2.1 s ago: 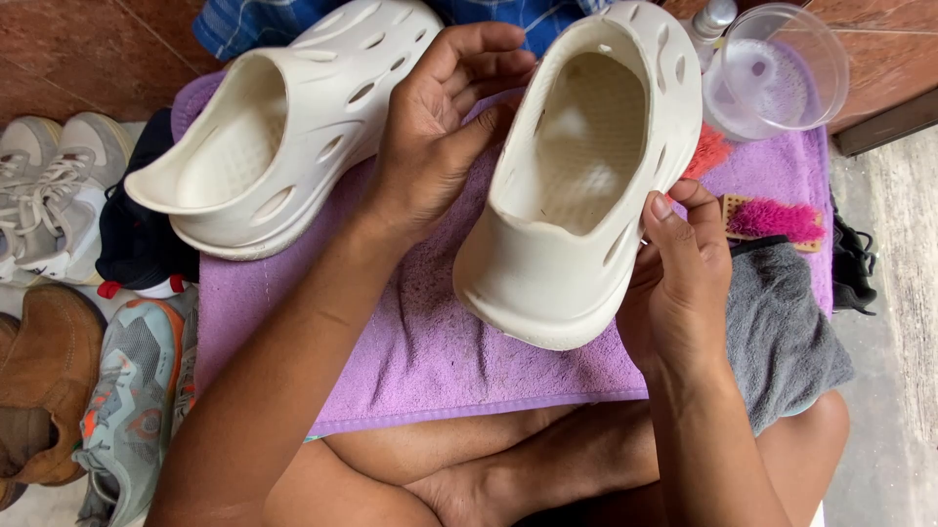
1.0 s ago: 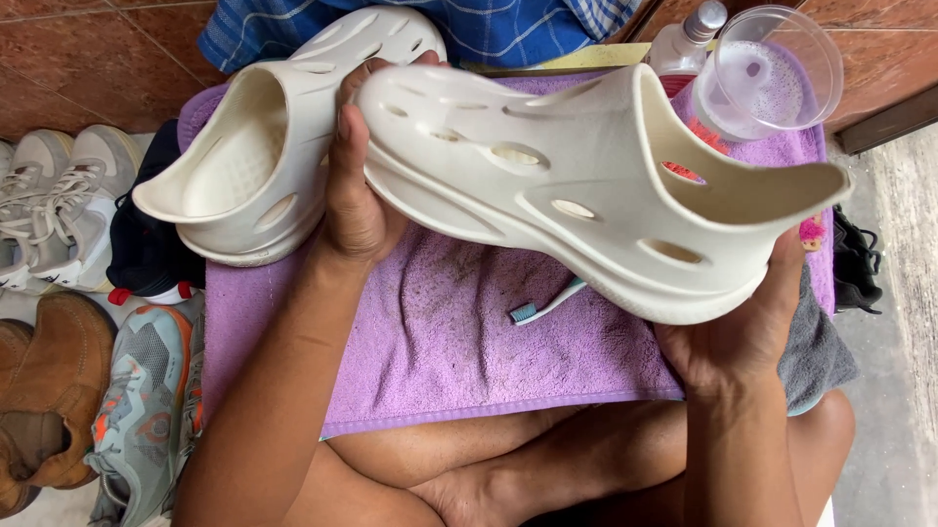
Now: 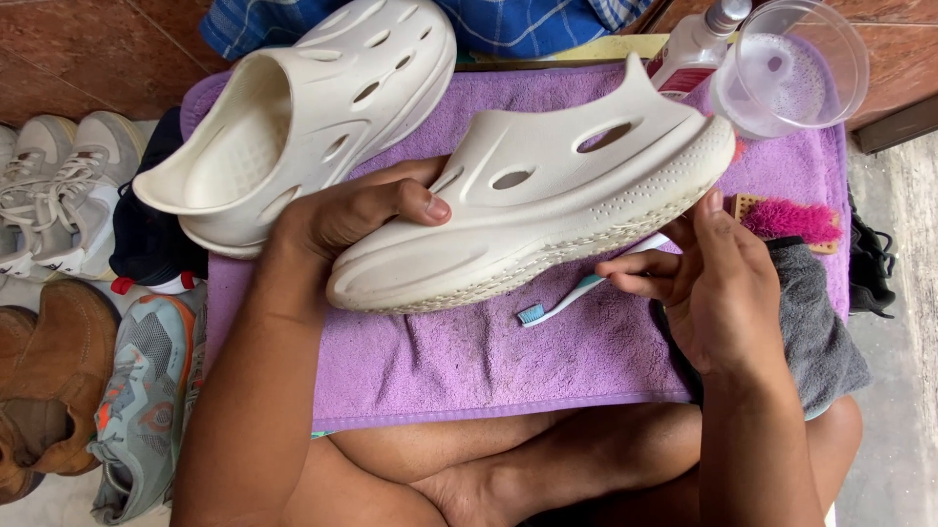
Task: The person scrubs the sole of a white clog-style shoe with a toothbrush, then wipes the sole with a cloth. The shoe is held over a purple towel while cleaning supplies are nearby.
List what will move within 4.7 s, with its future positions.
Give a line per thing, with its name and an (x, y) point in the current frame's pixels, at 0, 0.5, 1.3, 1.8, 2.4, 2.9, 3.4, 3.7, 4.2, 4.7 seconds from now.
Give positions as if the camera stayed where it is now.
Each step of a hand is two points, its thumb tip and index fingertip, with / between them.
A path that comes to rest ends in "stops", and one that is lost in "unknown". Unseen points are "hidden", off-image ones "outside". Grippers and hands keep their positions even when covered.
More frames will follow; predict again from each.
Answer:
white clog shoe: (539, 202) (557, 190) (560, 145) (543, 140) (537, 134) (561, 147) (575, 150) (571, 150) (575, 150) (596, 148)
white and teal toothbrush: (589, 281) (601, 274) (850, 189) (844, 72) (863, 119) (830, 104) (801, 103) (876, 86) (794, 157) (583, 243)
left hand: (438, 210)/(500, 192) (456, 203)/(520, 165) (478, 192)/(527, 177) (452, 178)/(515, 177) (429, 148)/(491, 146) (473, 162)/(522, 170) (484, 163)/(521, 186) (483, 175)/(526, 189) (492, 201)/(545, 202) (500, 193)/(551, 211)
right hand: (704, 201)/(652, 178) (611, 290)/(597, 261) (866, 212)/(850, 190) (863, 67)/(849, 73) (876, 150)/(876, 111) (858, 114)/(843, 104) (826, 104)/(808, 95) (897, 120)/(905, 81) (810, 181)/(816, 158) (633, 257)/(619, 240)

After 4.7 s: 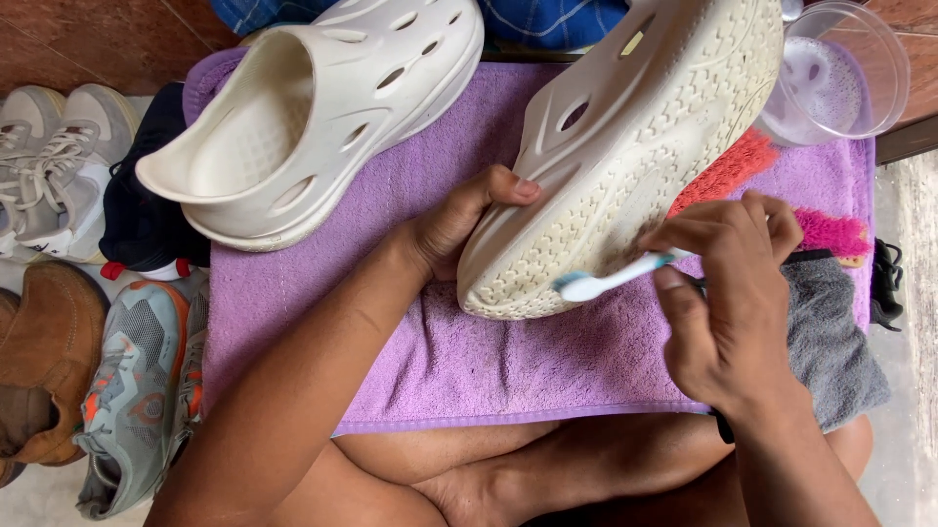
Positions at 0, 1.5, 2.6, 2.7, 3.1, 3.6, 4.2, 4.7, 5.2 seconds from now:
white clog shoe: (627, 149) (619, 137) (616, 155) (612, 158) stops
white and teal toothbrush: (657, 262) (651, 216) (622, 245) (594, 262) (641, 228) (619, 247) (631, 243) (598, 262) (625, 233)
left hand: (524, 192)/(572, 212) (562, 209)/(587, 142) (560, 216)/(603, 171) (557, 214)/(594, 172) (556, 210)/(600, 162) (553, 208)/(598, 172) (554, 200)/(598, 171) (554, 200)/(599, 168) (549, 193)/(598, 133)
right hand: (671, 269)/(652, 249) (579, 250)/(641, 212) (549, 286)/(622, 239) (519, 303)/(600, 251) (555, 258)/(655, 229) (549, 286)/(617, 248) (559, 278)/(636, 244) (537, 304)/(622, 256) (569, 255)/(623, 233)

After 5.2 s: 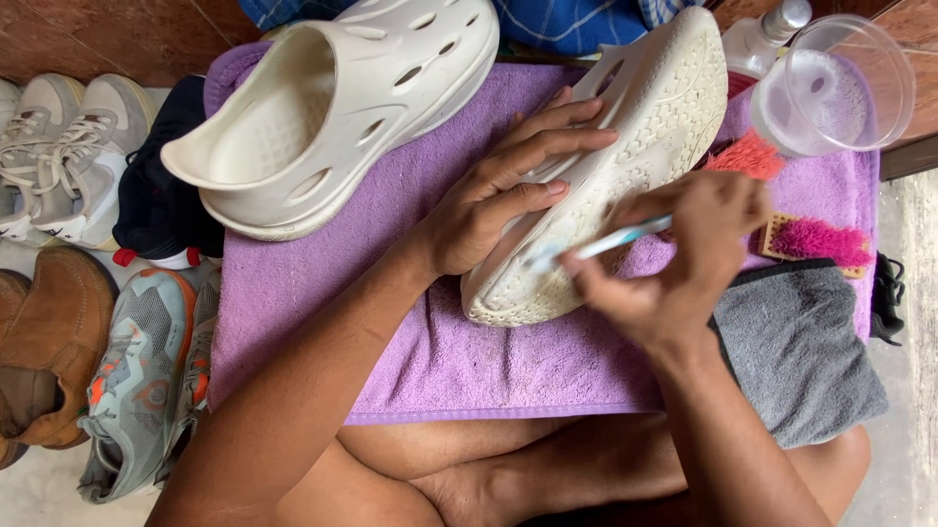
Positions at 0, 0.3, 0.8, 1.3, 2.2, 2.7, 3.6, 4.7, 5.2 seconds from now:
white and teal toothbrush: (630, 234) (622, 242) (665, 222) (673, 223) (662, 228) (596, 267) (590, 275) (635, 247) (595, 290)
right hand: (575, 253)/(628, 234) (566, 282)/(620, 241) (609, 239)/(659, 219) (607, 238)/(679, 220) (586, 235)/(660, 227) (527, 301)/(602, 253) (516, 306)/(585, 265) (572, 265)/(644, 252) (517, 321)/(601, 281)

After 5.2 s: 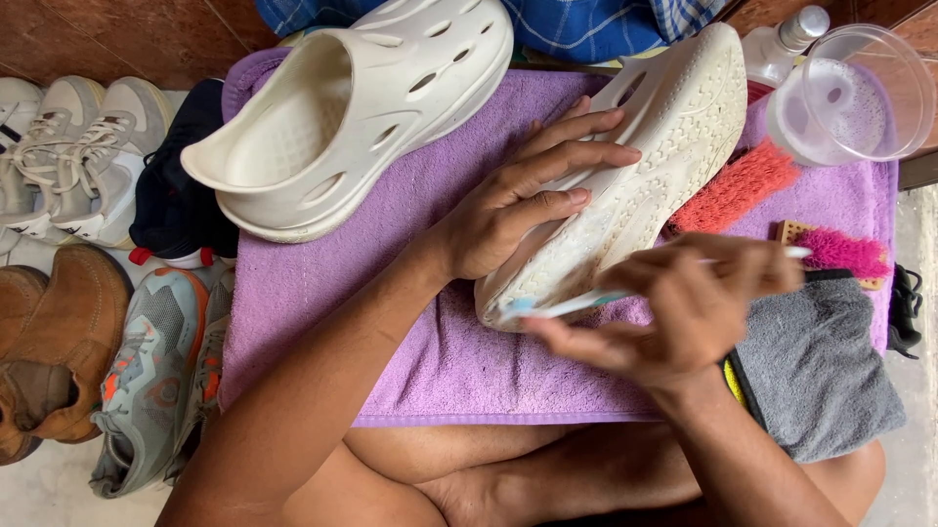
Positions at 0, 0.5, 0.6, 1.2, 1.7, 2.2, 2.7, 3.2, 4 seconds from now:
white and teal toothbrush: (607, 299) (587, 305) (629, 279) (627, 269) (617, 276) (677, 237) (651, 264) (597, 306) (667, 237)
right hand: (527, 328)/(613, 290) (515, 325)/(587, 296) (562, 308)/(631, 273) (573, 286)/(637, 254) (552, 300)/(620, 270) (625, 233)/(675, 229) (582, 278)/(657, 266) (519, 321)/(601, 299) (571, 254)/(681, 249)

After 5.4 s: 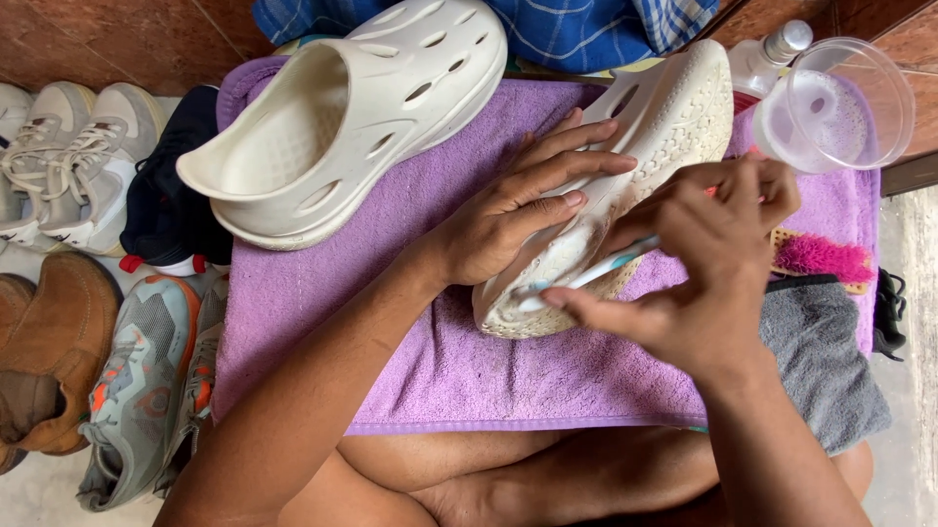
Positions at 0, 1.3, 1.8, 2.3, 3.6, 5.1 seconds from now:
white and teal toothbrush: (621, 259) (629, 276) (633, 286) (586, 310) (619, 284) (657, 248)
right hand: (561, 292)/(616, 254) (553, 309)/(642, 276) (564, 310)/(649, 286) (510, 323)/(582, 296) (554, 315)/(606, 281) (602, 263)/(644, 238)

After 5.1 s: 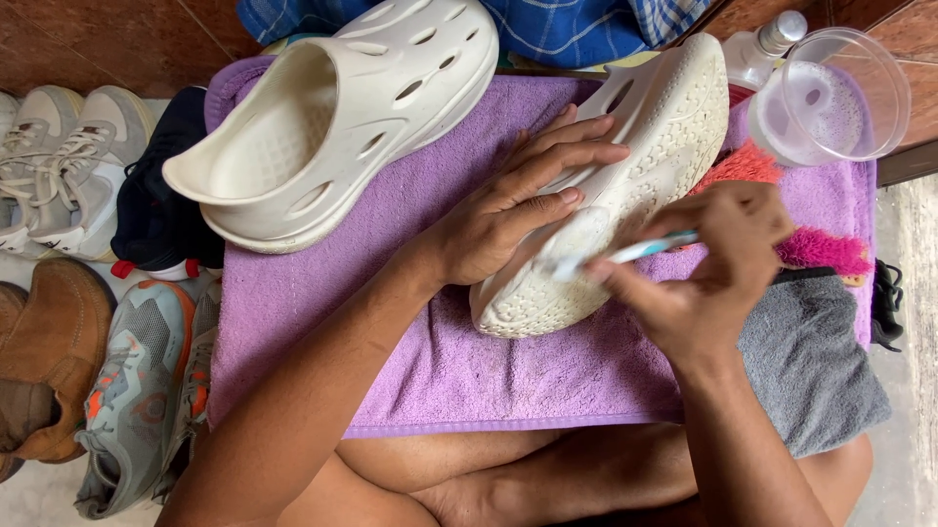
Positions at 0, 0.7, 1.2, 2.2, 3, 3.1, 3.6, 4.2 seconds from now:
white and teal toothbrush: (654, 246) (682, 233) (689, 232) (587, 298) (606, 314) (636, 298) (591, 324) (607, 325)
right hand: (599, 262)/(641, 236) (632, 227)/(681, 223) (641, 218)/(691, 223) (511, 315)/(588, 289) (527, 344)/(607, 307) (559, 310)/(646, 288) (519, 340)/(596, 323) (536, 355)/(604, 320)

